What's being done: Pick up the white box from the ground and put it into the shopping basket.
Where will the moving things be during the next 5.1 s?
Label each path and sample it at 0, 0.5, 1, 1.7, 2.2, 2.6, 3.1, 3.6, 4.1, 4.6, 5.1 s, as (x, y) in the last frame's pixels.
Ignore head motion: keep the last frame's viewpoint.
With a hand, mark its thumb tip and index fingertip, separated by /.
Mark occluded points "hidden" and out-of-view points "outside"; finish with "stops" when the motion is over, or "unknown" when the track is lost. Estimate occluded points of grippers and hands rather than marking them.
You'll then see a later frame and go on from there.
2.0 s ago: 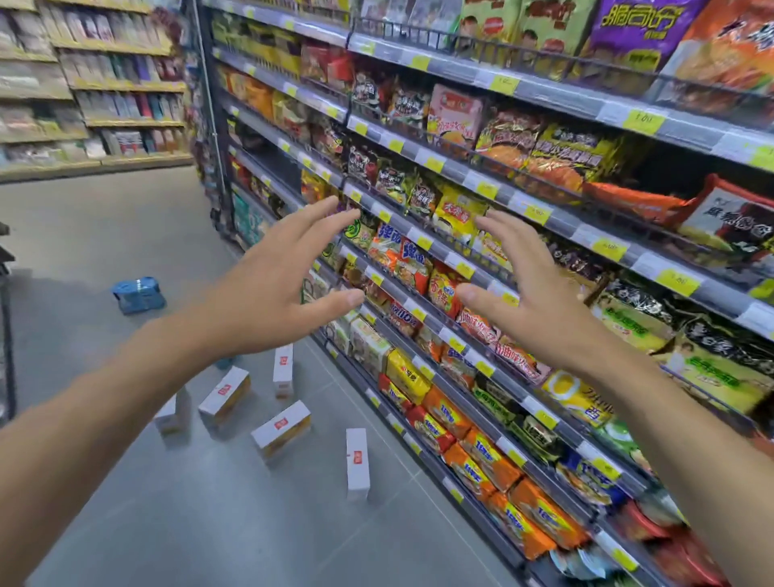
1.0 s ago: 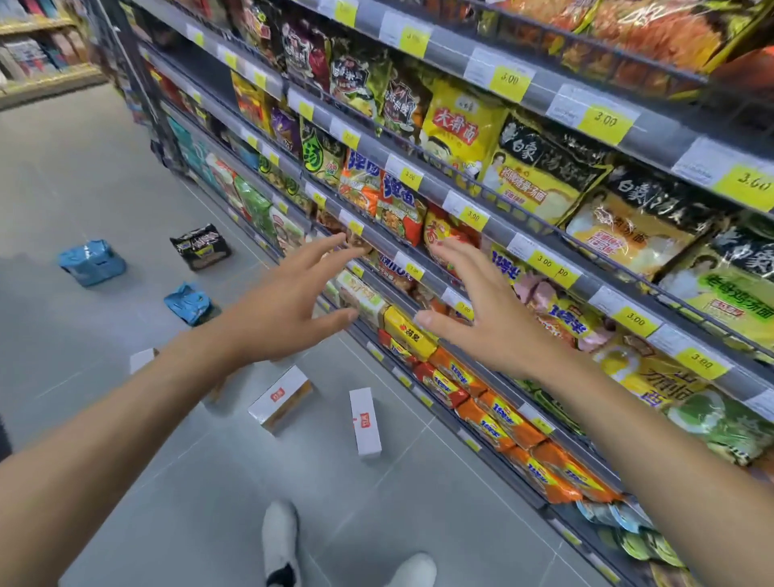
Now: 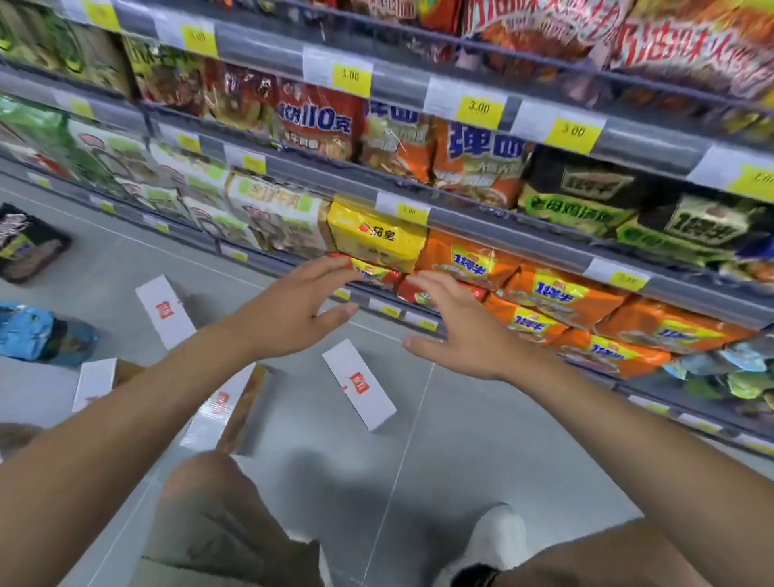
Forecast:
white box with red logo: (359, 384) (359, 384) (360, 389) (370, 408) (371, 406) (375, 391) (372, 317) (734, 150) outside hidden hidden
left hand: (354, 304)/(361, 269) (336, 374)/(354, 353) (322, 397)/(336, 369) (362, 434)/(356, 382) (364, 427)/(355, 391) (360, 424)/(351, 366) (352, 398)/(321, 252) outside unknown
right hand: (402, 337)/(408, 275) (372, 436)/(374, 399) (383, 444)/(377, 409) (387, 430)/(380, 380) (385, 425)/(381, 386) (396, 418)/(386, 362) (389, 396)/(400, 247) outside outside unknown

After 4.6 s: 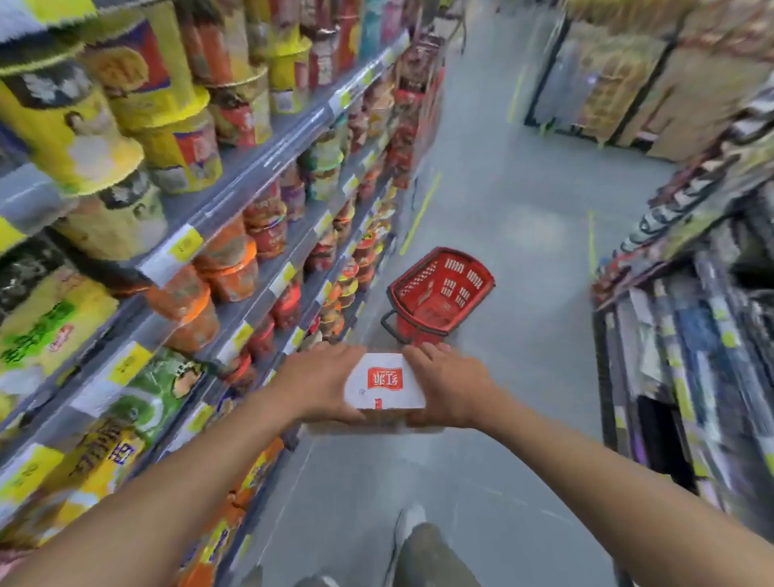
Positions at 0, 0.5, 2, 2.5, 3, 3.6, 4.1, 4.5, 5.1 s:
white box with red logo: (383, 386) (555, 371) (581, 203) (532, 207) (493, 215) (457, 249) (436, 281) (427, 297) (430, 289)
left hand: (376, 420)/(363, 370) (537, 389)/(538, 342) (586, 208)/(568, 198) (541, 216)/(512, 199) (500, 223)/(473, 212) (460, 258)/(436, 247) (437, 292)/(418, 280) (426, 309)/(411, 296) (433, 299)/(415, 288)
right hand: (397, 416)/(404, 349) (555, 399)/(571, 355) (590, 223)/(581, 199) (546, 219)/(521, 202) (506, 220)/(482, 206) (470, 250)/(452, 241) (447, 280)/(430, 269) (439, 296)/(424, 286) (442, 289)/(425, 278)

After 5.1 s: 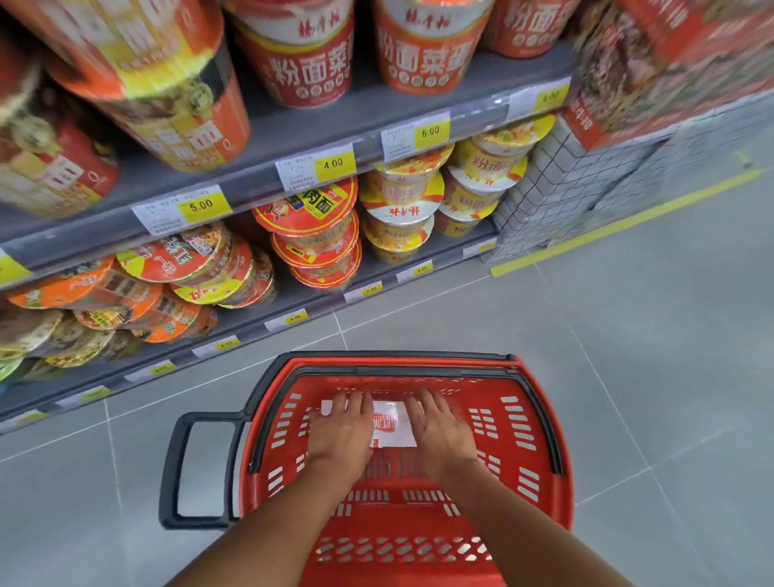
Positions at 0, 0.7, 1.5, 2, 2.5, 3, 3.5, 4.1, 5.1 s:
white box with red logo: (385, 424) (373, 446) (373, 446) (373, 446) hidden hidden hidden hidden hidden

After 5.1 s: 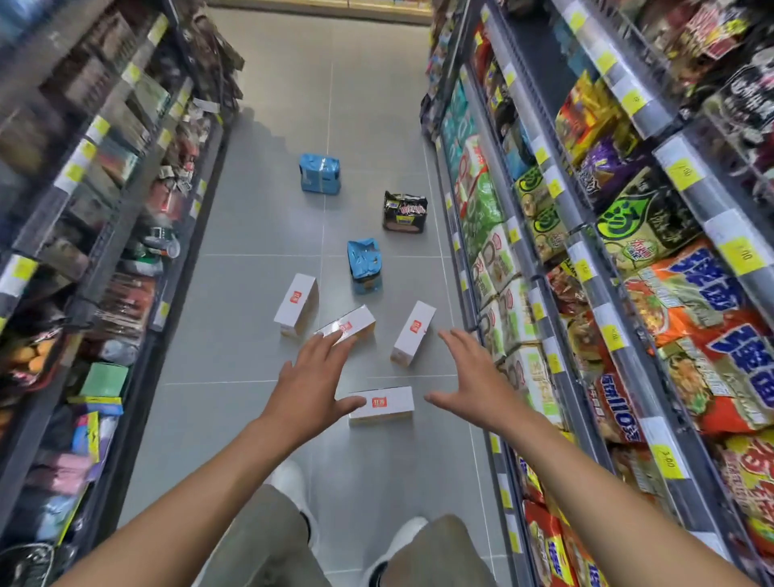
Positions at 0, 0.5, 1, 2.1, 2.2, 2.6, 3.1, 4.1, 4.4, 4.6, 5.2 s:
white box with red logo: (381, 404) (381, 404) (380, 402) (382, 378) (385, 370) (419, 345) (530, 353) outside outside outside outside
left hand: (364, 396)/(351, 332) (370, 401)/(365, 361) (369, 417)/(362, 383) (369, 393)/(367, 360) (370, 385)/(369, 349) (407, 360)/(405, 306) (522, 362)/(534, 308) outside outside outside unknown
right hand: (424, 393)/(439, 325) (403, 402)/(404, 355) (394, 419)/(390, 381) (399, 396)/(398, 354) (403, 390)/(402, 343) (456, 378)/(452, 308) (570, 404)/(584, 336) outside outside unknown

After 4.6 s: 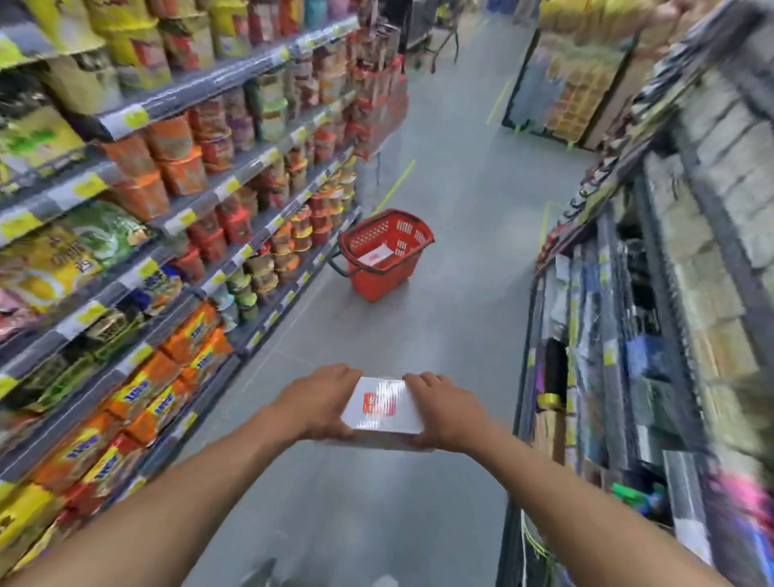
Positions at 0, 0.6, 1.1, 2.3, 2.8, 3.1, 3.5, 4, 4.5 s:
white box with red logo: (380, 408) (449, 334) (459, 254) (418, 163) (403, 182) (397, 204) (391, 240) (387, 263) (385, 261)
left hand: (357, 433)/(357, 392) (428, 349)/(433, 317) (445, 261)/(448, 240) (419, 170)/(404, 158) (404, 189)/(388, 180) (400, 213)/(385, 205) (391, 247)/(377, 238) (386, 270)/(374, 262) (381, 269)/(372, 258)
right hand: (405, 435)/(405, 378) (463, 363)/(468, 322) (471, 277)/(477, 248) (437, 171)/(423, 159) (417, 184)/(399, 174) (407, 204)/(393, 195) (403, 240)/(388, 232) (401, 262)/(388, 255) (397, 261)/(384, 254)

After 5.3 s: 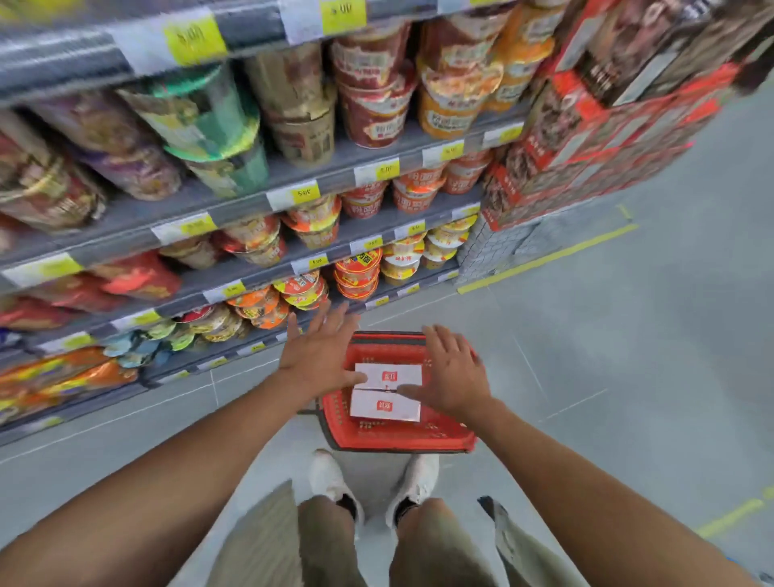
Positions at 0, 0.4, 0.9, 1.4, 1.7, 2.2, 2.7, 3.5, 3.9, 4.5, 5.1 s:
left hand: (370, 375)/(355, 306) (338, 361)/(295, 266) (137, 513)/outside outside outside unknown
right hand: (396, 386)/(425, 323) (383, 361)/(404, 256) (184, 488)/(137, 343) outside outside outside outside unknown

